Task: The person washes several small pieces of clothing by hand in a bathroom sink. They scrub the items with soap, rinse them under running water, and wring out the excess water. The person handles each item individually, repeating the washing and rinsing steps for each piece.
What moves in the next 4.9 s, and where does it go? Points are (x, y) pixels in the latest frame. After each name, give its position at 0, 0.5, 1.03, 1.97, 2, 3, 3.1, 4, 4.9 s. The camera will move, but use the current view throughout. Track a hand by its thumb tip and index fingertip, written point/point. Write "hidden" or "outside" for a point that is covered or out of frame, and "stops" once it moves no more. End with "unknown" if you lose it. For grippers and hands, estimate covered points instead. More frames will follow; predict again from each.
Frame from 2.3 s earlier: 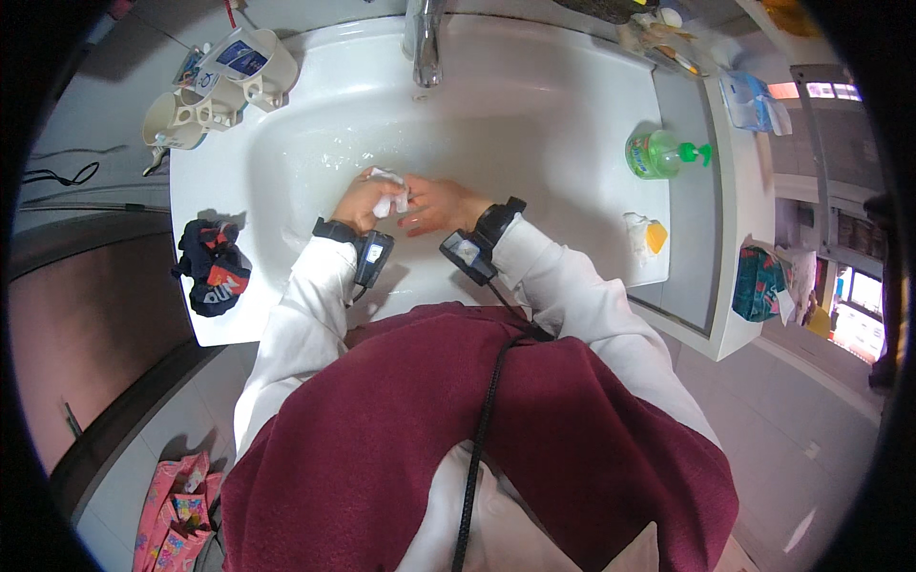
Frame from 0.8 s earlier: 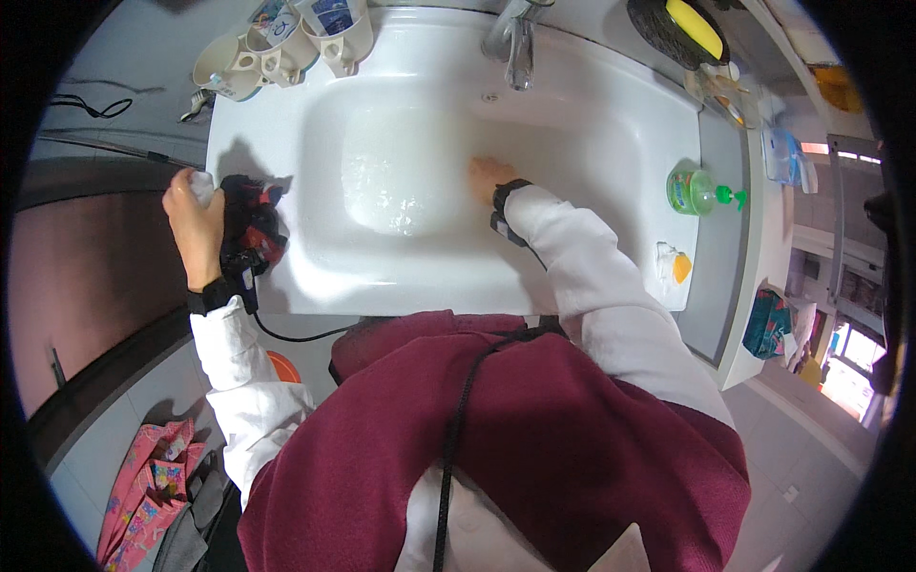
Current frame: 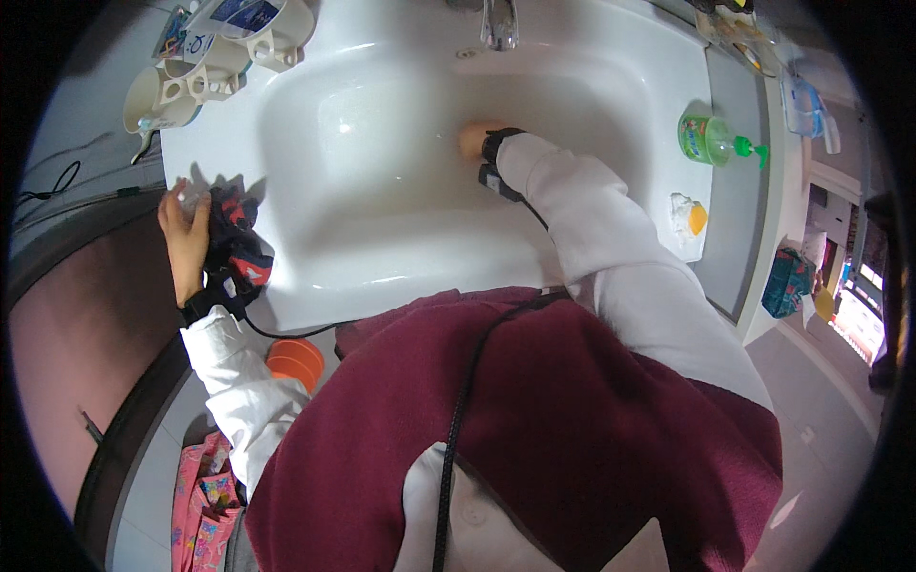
small white sock: (189, 196) (186, 207) (183, 220) stops
left hand: (201, 199)/(182, 182) (194, 179)/(171, 167) (433, 250)/(428, 226) (423, 246)/(415, 231) (408, 245)/(400, 231) (349, 109)/(312, 92) (356, 85)/(319, 86) (376, 89)/(378, 81) (346, 93)/(356, 89)
right hand: (470, 147)/(472, 146) (511, 126)/(509, 126) (443, 229)/(431, 223) (501, 233)/(496, 224) (518, 229)/(514, 221) (532, 225)/(544, 202) (530, 226)/(543, 203) (525, 224)/(540, 203) (520, 226)/(535, 202)

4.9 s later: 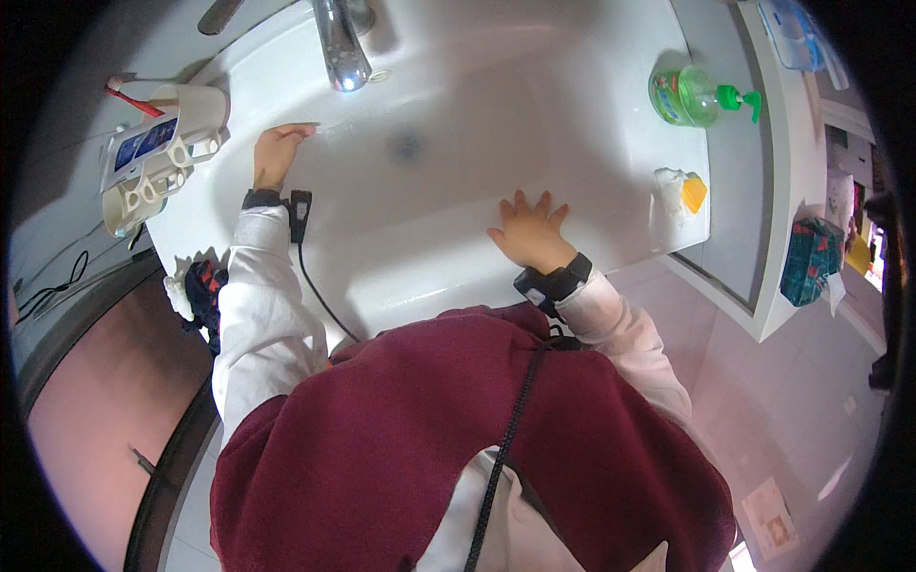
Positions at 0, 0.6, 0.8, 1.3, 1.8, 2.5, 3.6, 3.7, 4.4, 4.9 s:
small white sock: (178, 293) (178, 293) (178, 293) (178, 293) (178, 293) (178, 293) (178, 293) (178, 293) (178, 270) (185, 267)
bunch of navy and red socks: (205, 297) (205, 297) (205, 297) (205, 297) (205, 297) (205, 297) (205, 297) (218, 294) (217, 274) (221, 275)
chrome faucet lever: (219, 16) (219, 16) (219, 16) (219, 16) (219, 16) (219, 16) (219, 16) (219, 16) (219, 16) outside
left hand: (296, 138)/(307, 130) (451, 80)/(452, 65) (430, 103)/(430, 85) (259, 152)/(268, 146) (391, 100)/(389, 102) (416, 126)/(428, 92) (234, 295)/(180, 283) (235, 291)/(181, 279) (216, 270)/(188, 268) (222, 269)/(193, 265)
right hand: (494, 233)/(509, 203) (487, 235)/(502, 205) (487, 235)/(499, 206) (508, 189)/(519, 170) (535, 183)/(536, 175) (534, 176)/(535, 166) (435, 195)/(425, 158) (433, 187)/(420, 151) (433, 102)/(427, 49) (293, 45)/(254, 27)

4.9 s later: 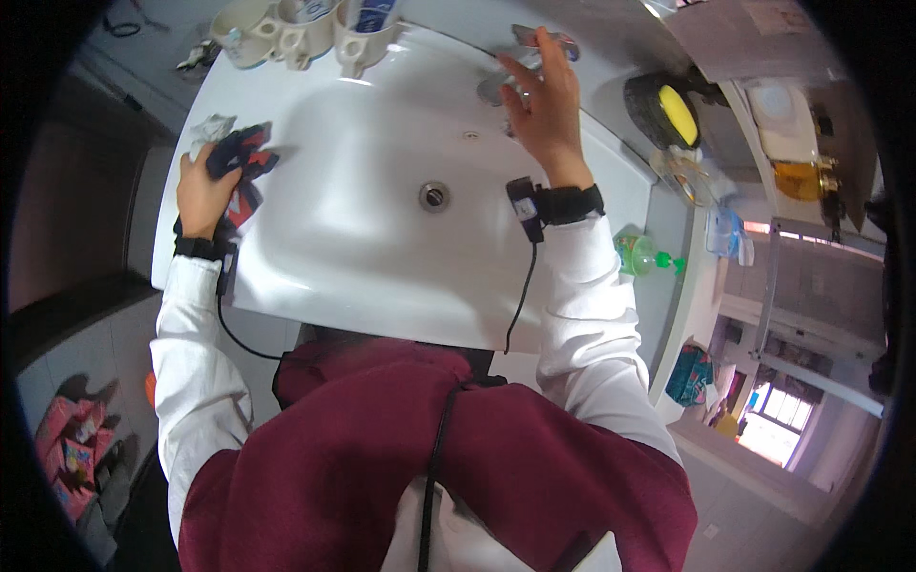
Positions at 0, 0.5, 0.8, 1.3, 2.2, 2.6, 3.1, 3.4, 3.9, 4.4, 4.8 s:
small white sock: (212, 132) (262, 124) hidden hidden (419, 161) stops
bunch of navy and red socks: (242, 169) (285, 174) (438, 183) (451, 192) (461, 200) hidden hidden hidden (489, 180) stops
left hand: (232, 169)/(212, 140) (279, 173)/(270, 140) (438, 184)/(430, 171) (460, 185)/(451, 183) (457, 165)/(449, 161) (481, 139)/(482, 154) (467, 134)/(466, 159) (477, 130)/(474, 141) (490, 186)/(514, 158) (481, 194)/(497, 168) (448, 198)/(456, 169)
right hand: (504, 84)/(506, 54) (545, 52)/(555, 29) (518, 155)/(515, 147) (420, 221)/(416, 211) (478, 164)/(469, 163) (471, 133)/(470, 150) (474, 136)/(461, 156) (458, 144)/(456, 145) (444, 176)/(467, 145) (444, 184)/(449, 164) (428, 189)/(434, 183)

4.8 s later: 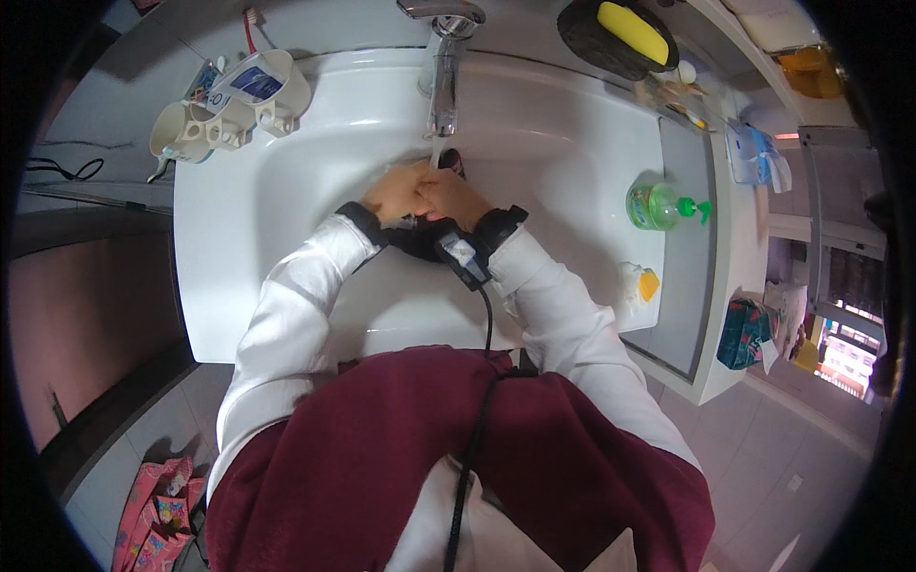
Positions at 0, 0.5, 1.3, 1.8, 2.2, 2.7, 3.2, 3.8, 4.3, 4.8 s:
dark navy sock: hidden (428, 247) (425, 223) (432, 219) (407, 179) (425, 200) (417, 232) (419, 228) (421, 193) (431, 210)
left hand: (433, 205)/(433, 172) (398, 254)/(396, 240) (418, 200)/(429, 205) (425, 190)/(431, 209) (412, 192)/(422, 189) (412, 178)/(422, 191) (432, 210)/(437, 200) (424, 185)/(434, 196) (393, 176)/(405, 181) (430, 185)/(430, 198)
right hand: (413, 202)/(420, 191) (445, 246)/(452, 245) (437, 191)/(440, 193) (429, 180)/(440, 188) (393, 187)/(414, 169) (442, 175)/(452, 170) (408, 187)/(417, 194) (415, 178)/(423, 188) (442, 193)/(448, 186) (433, 169)/(440, 177)

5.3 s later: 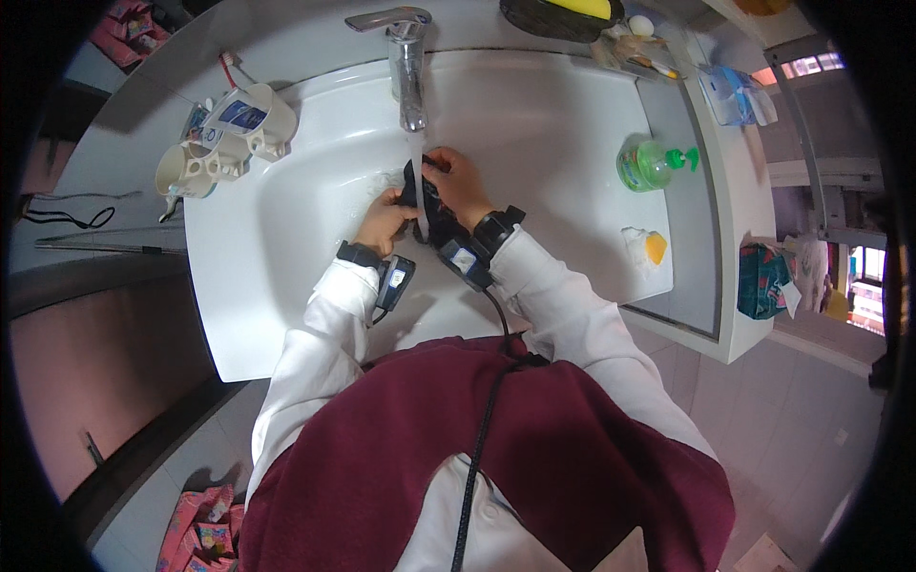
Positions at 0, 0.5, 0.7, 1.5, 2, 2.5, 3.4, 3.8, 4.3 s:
bunch of navy and red socks: (442, 229) (442, 229) (442, 229) (442, 229) (442, 229) (442, 229) (437, 204) (436, 171) (436, 171)
dark navy sock: (419, 193) (425, 192) (426, 188) (425, 225) (427, 219) (407, 236) (223, 279) stops
left hand: (419, 212)/(413, 197) (416, 195)/(416, 187) (413, 178)/(410, 175) (414, 172)/(413, 180) (433, 184)/(442, 173) (401, 187)/(410, 180) (207, 257)/(185, 258) (247, 225)/(234, 213) (410, 205)/(411, 199)
right hand: (422, 167)/(426, 163) (434, 166)/(434, 166) (428, 183)/(435, 184) (421, 176)/(412, 200) (413, 247)/(418, 249) (399, 254)/(413, 246) (440, 193)/(435, 185) (437, 161)/(438, 171) (456, 148)/(443, 161)

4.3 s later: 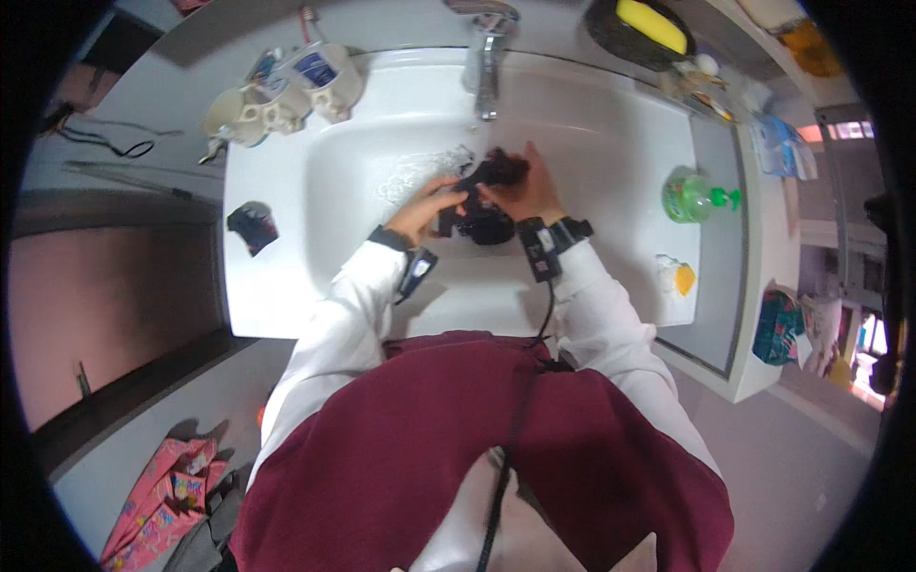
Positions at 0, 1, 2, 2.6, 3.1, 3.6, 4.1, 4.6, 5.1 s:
bunch of navy and red socks: (481, 222) (481, 222) (481, 222) (481, 222) (481, 222) (481, 222) (481, 222) (481, 222) (479, 202)
dark navy sock: (494, 172) (462, 179) (449, 192) (469, 188) (466, 190) (468, 200) (484, 198) (469, 225) (218, 207)
left hand: (461, 193)/(461, 188) (452, 151)/(465, 163) (458, 175)/(469, 180) (465, 207)/(468, 184) (457, 184)/(466, 175) (463, 181)/(474, 180) (476, 196)/(474, 187) (468, 203)/(467, 217) (215, 223)/(214, 204)
right hand: (517, 146)/(501, 157) (460, 178)/(463, 163) (442, 164)/(454, 173) (466, 189)/(468, 161) (489, 172)/(466, 187) (464, 193)/(451, 190) (450, 232)/(465, 227) (452, 245)/(466, 228) (488, 243)/(493, 211)

